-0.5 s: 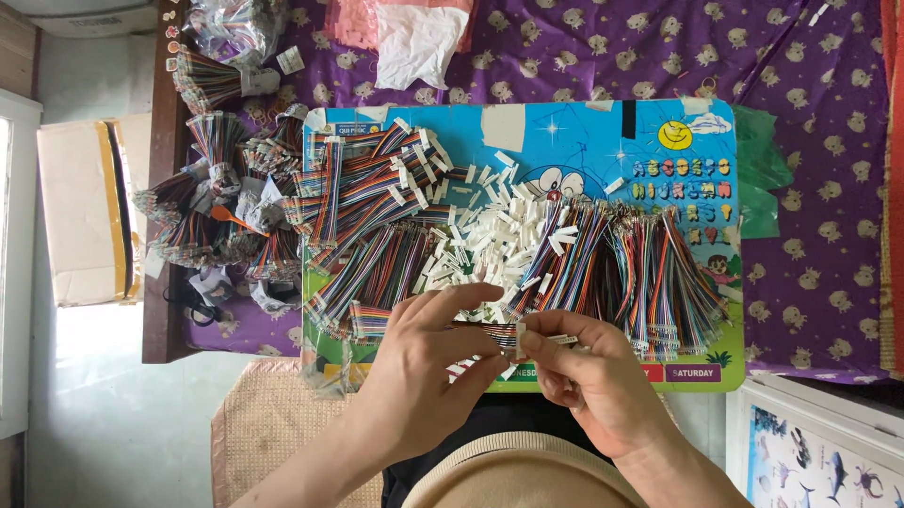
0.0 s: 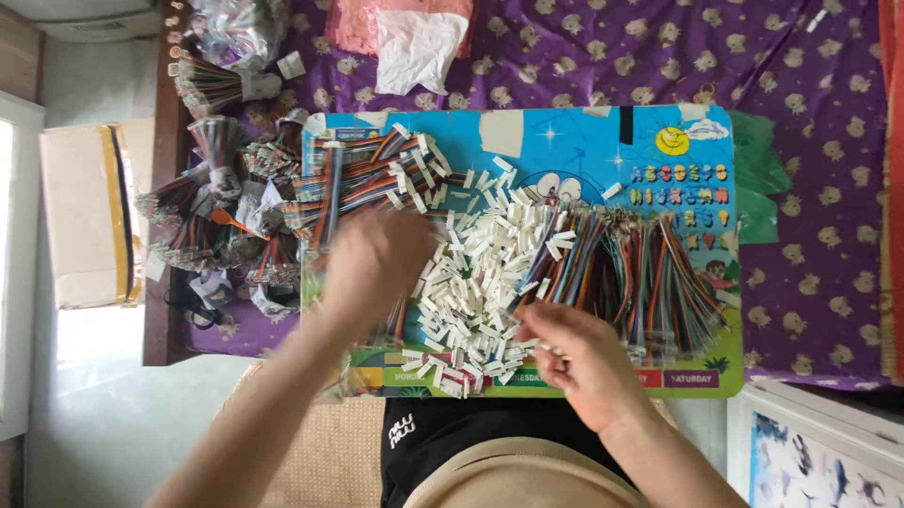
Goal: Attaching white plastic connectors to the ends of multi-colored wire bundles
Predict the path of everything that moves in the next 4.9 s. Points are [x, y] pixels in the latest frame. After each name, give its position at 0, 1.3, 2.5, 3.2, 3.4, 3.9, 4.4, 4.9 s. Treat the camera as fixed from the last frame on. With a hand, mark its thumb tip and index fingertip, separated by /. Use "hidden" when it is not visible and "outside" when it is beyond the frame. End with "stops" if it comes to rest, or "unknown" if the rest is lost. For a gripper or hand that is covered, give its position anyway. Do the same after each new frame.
multi-colored wire ribbon: hidden [336, 290] [459, 295] [478, 387] [487, 398] [471, 401] stops
left hand: [412, 229]/[410, 264] [352, 323]/[338, 327] [506, 352]/[522, 362] [512, 316]/[519, 321] [542, 348]/[536, 368] [525, 361]/[534, 361] [518, 362]/[526, 369] [517, 366]/[526, 374]
right hand: [533, 321]/[521, 319] [486, 356]/[470, 369] [510, 368]/[502, 384] [559, 342]/[563, 382] [538, 317]/[520, 316] [529, 321]/[526, 344] [534, 323]/[547, 354] [535, 325]/[548, 355]

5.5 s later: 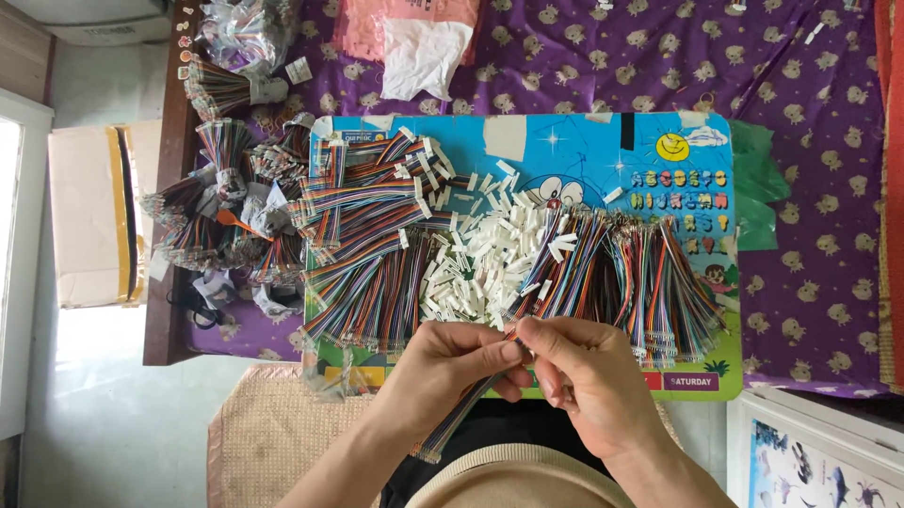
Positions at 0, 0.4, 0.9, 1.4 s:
multi-colored wire ribbon: [470, 397] [462, 405] [457, 401] [442, 402]
handful of white plastic connectors: hidden [568, 377] [586, 369] [590, 367]
left hand: [516, 354]/[525, 364] [514, 385]/[523, 391] [513, 380]/[518, 394] [511, 395]/[511, 409]
right hand: [525, 330]/[523, 356] [543, 350]/[531, 337] [533, 379]/[518, 360] [543, 383]/[529, 370]

